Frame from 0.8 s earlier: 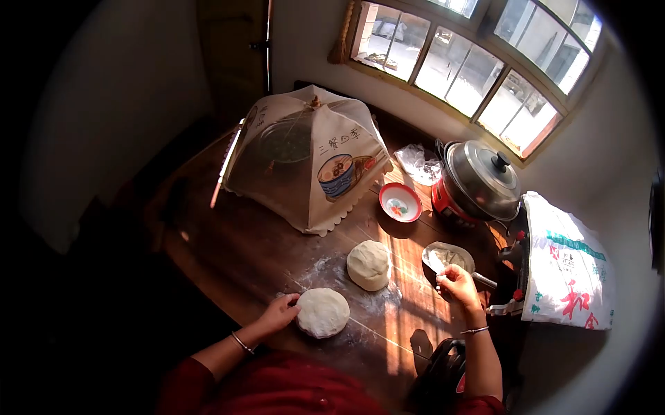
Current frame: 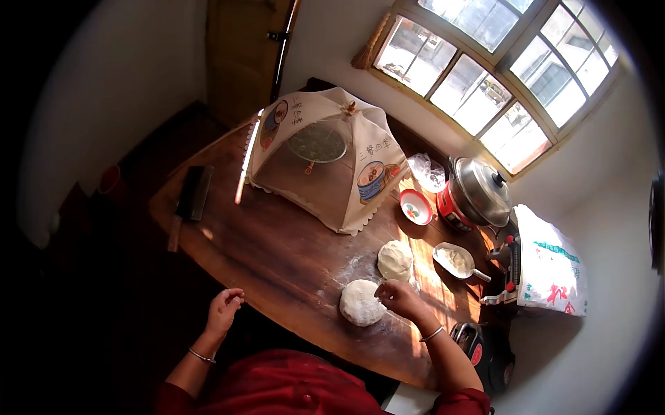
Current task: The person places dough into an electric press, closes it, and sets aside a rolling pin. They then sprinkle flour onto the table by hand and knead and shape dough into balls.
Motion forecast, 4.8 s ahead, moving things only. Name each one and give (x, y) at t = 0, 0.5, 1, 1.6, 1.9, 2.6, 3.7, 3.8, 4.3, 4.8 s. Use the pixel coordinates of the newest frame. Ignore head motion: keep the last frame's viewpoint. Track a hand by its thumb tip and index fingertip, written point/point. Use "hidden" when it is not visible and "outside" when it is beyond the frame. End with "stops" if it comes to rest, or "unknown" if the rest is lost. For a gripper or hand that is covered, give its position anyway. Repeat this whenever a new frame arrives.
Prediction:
flour-dusted flattened dough round: (362, 302) (362, 302) (359, 303) (361, 303) (361, 302) (375, 304) (360, 302) (358, 303) (354, 310) (349, 307)
left hand: (240, 299)/(243, 292) (235, 288)/(239, 284) (266, 287)/(272, 283) (310, 298)/(314, 291) (323, 297)/(326, 289) (362, 272)/(378, 285) (364, 282)/(362, 278) (362, 285)/(356, 285) (358, 309)/(364, 292) (369, 314)/(378, 293)
right hand: (385, 294)/(382, 289) (361, 298)/(362, 287) (363, 311)/(364, 299) (369, 317)/(368, 307) (375, 303)/(375, 296) (364, 292)/(374, 266) (374, 321)/(382, 314) (373, 317)/(381, 310) (389, 339)/(399, 329) outside

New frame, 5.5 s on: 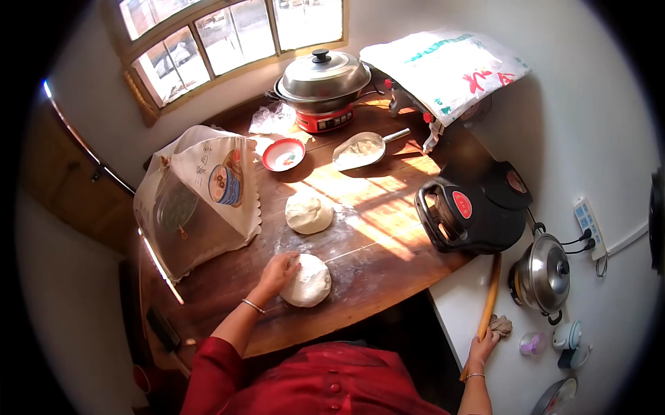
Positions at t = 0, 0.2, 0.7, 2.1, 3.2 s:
left hand: (298, 265)/(296, 255) (299, 269)/(293, 258) (299, 284)/(291, 272) (299, 301)/(292, 277) (319, 287)/(314, 266)

